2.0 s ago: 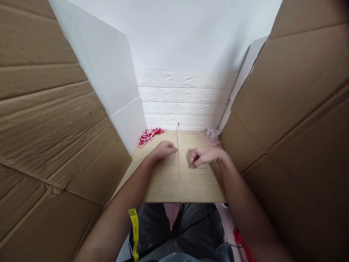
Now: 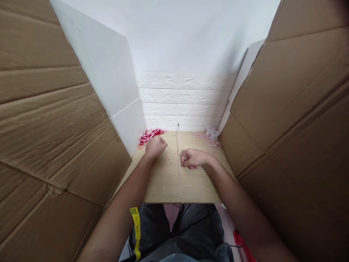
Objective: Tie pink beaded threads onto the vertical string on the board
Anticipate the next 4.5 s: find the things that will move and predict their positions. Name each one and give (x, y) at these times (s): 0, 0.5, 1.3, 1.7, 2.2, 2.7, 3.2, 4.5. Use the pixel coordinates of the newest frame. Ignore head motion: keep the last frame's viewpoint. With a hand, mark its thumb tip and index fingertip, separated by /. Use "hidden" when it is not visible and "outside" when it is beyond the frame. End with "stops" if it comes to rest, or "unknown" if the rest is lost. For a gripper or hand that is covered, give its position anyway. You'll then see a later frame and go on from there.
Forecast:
left hand: (166, 146)/(165, 146) (177, 163)/(177, 162) (166, 147)/(165, 146) (176, 162)/(176, 162) (176, 163)/(175, 162) (165, 150)/(165, 150) (162, 147)/(161, 146) (175, 155)/(174, 153)

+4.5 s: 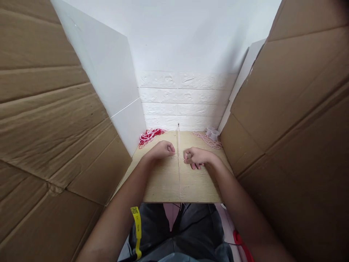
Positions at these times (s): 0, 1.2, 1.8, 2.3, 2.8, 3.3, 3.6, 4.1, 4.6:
left hand: (175, 154)/(174, 153) (176, 165)/(173, 164) (176, 166)/(175, 165) (175, 165)/(174, 166) (175, 165)/(174, 165) (174, 164)/(172, 166) (170, 160)/(168, 162) (179, 154)/(177, 156) (180, 157)/(176, 159)

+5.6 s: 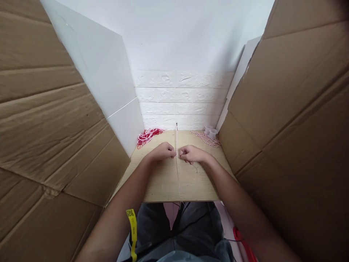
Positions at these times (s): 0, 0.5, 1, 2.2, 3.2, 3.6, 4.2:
left hand: (172, 156)/(170, 158) (172, 155)/(169, 157) (171, 155)/(169, 157) (179, 147)/(176, 151) (166, 146)/(170, 142) (170, 156)/(168, 161) (176, 157)/(175, 158)

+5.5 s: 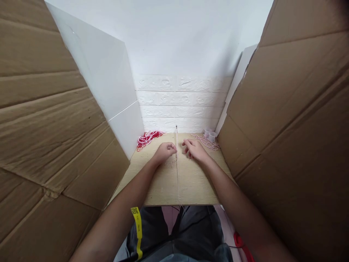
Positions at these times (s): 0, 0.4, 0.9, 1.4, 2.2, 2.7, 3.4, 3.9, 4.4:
left hand: (176, 152)/(176, 152) (175, 148)/(173, 150) (171, 146)/(172, 148) (172, 146)/(176, 142) (176, 146)/(176, 140) (176, 143)/(175, 137) (177, 141)/(175, 134) stops
right hand: (184, 140)/(182, 147) (182, 147)/(180, 151) (178, 151)/(176, 147) (177, 147)/(176, 141) (177, 145)/(176, 139) (177, 141)/(176, 136) (176, 130)/(178, 133) stops

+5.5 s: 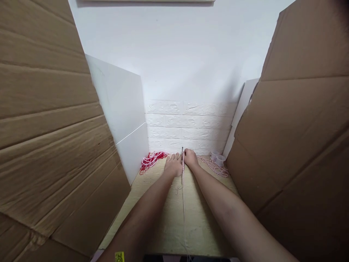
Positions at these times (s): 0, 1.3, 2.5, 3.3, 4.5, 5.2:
left hand: (184, 162)/(182, 155) (183, 162)/(182, 156) (183, 161)/(183, 161) (184, 162)/(183, 161) (178, 167)/(178, 170) (183, 181)/(181, 183)
right hand: (184, 152)/(184, 154) (186, 152)/(185, 154) (186, 151)/(185, 155) (187, 151)/(186, 155) (189, 180)/(181, 168) (189, 181)/(183, 171)

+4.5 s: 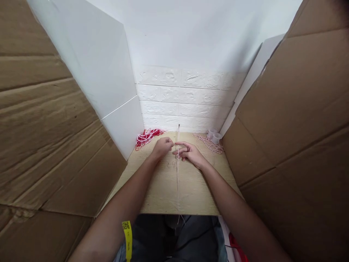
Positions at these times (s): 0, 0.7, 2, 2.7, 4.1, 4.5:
thin pink beaded thread: (174, 160) (176, 161) (179, 159) (180, 156) (182, 155) (185, 149)
left hand: (172, 145)/(172, 147) (177, 157)/(175, 159) (178, 159)/(174, 160) (178, 151)/(172, 153) (176, 151)/(172, 154) (178, 152)/(173, 157)
right hand: (183, 156)/(175, 145) (183, 157)/(177, 148) (188, 159)/(188, 159) (187, 153)/(187, 151) (194, 153)/(194, 151) (200, 142)/(199, 140)

